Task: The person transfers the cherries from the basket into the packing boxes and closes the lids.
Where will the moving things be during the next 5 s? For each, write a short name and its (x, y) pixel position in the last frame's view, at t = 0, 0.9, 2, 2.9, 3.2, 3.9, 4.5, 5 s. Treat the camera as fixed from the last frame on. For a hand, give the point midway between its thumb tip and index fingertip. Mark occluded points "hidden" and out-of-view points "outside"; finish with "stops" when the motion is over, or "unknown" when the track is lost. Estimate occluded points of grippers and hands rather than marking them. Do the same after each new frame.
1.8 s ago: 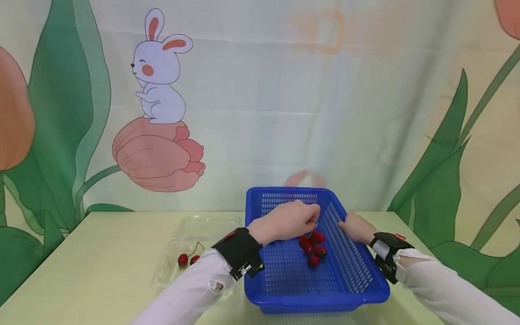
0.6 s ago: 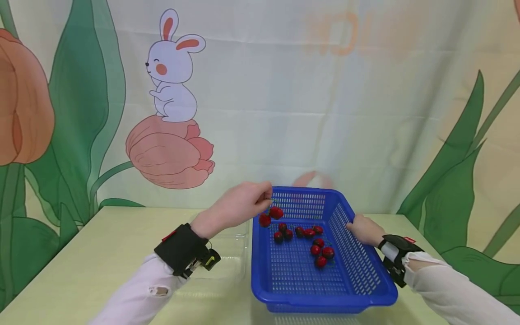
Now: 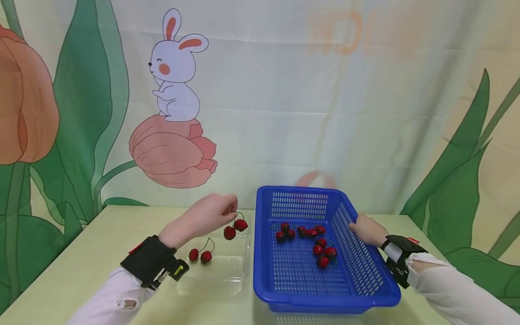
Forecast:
pair of red cherries: (235, 228) (200, 257) (195, 263) stops
left hand: (232, 208) (204, 231) (202, 239) (205, 233) (213, 226) (247, 206) (266, 201) (284, 202)

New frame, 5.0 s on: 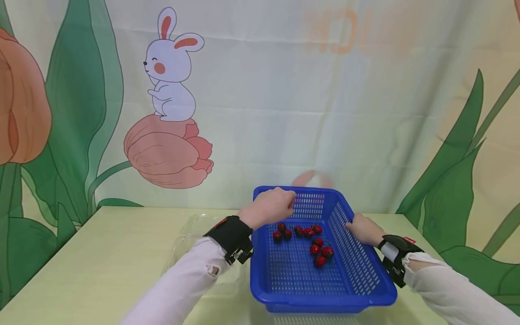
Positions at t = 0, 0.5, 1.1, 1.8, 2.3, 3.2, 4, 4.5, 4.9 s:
left hand: (281, 202) (288, 206) (299, 210) (303, 210) (306, 213) (308, 218) stops

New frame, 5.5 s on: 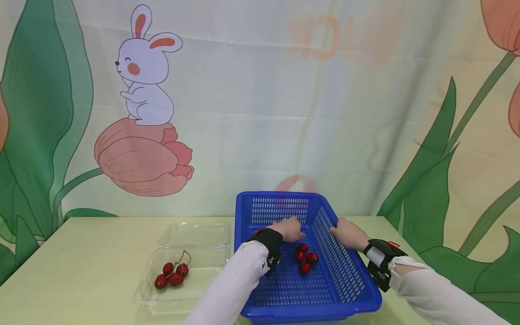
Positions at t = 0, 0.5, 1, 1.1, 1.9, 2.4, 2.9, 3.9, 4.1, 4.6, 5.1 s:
pair of red cherries: (297, 242) (294, 248) (294, 245) (295, 245) (293, 243) (292, 244) (284, 241) (247, 238) (236, 241) (215, 252) (202, 266)
left hand: (292, 225) (288, 225) (295, 220) (297, 219) (293, 216) (293, 218) (285, 213) (248, 209) (237, 211) (219, 221) (207, 235)

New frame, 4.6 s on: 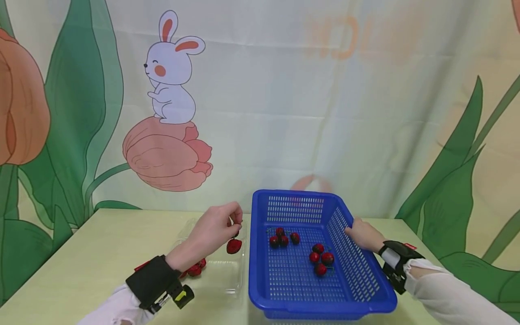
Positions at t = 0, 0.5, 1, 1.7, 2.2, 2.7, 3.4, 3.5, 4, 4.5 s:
pair of red cherries: (234, 245) (221, 259) (211, 266) (207, 269) (207, 270) (211, 266) stops
left hand: (237, 216) (225, 230) (221, 238) (219, 243) (218, 244) (221, 243) (227, 233) (228, 231) (243, 220) (263, 212)

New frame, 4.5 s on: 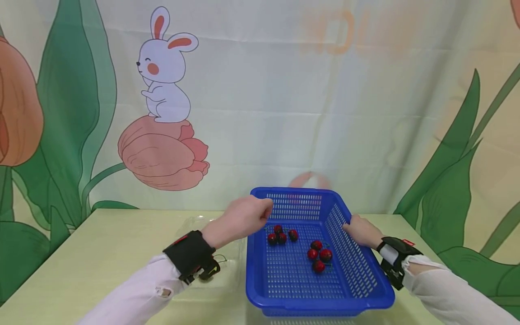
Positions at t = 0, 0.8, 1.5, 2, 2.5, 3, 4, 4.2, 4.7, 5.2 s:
left hand: (260, 210) (294, 211) (310, 214) (317, 224) (321, 245) (318, 251) (312, 251) (311, 250) (313, 248) (315, 241)

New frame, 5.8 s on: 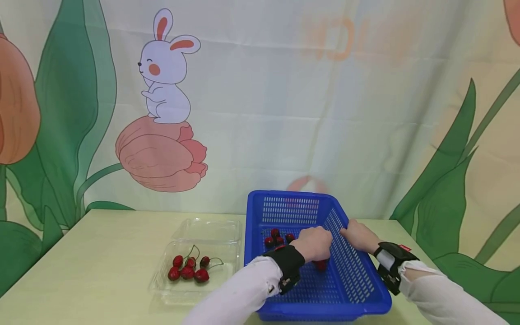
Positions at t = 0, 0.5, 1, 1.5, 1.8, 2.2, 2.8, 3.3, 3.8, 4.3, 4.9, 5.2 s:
pair of red cherries: (320, 264) (322, 259) (323, 254) (324, 246) (324, 237) (310, 218) (269, 204) (241, 215) (225, 231) (219, 250) (216, 261) (218, 266)
left hand: (313, 240) (313, 236) (313, 230) (311, 222) (307, 214) (296, 195) (256, 191) (232, 202) (218, 218) (218, 234) (215, 245) (215, 250)

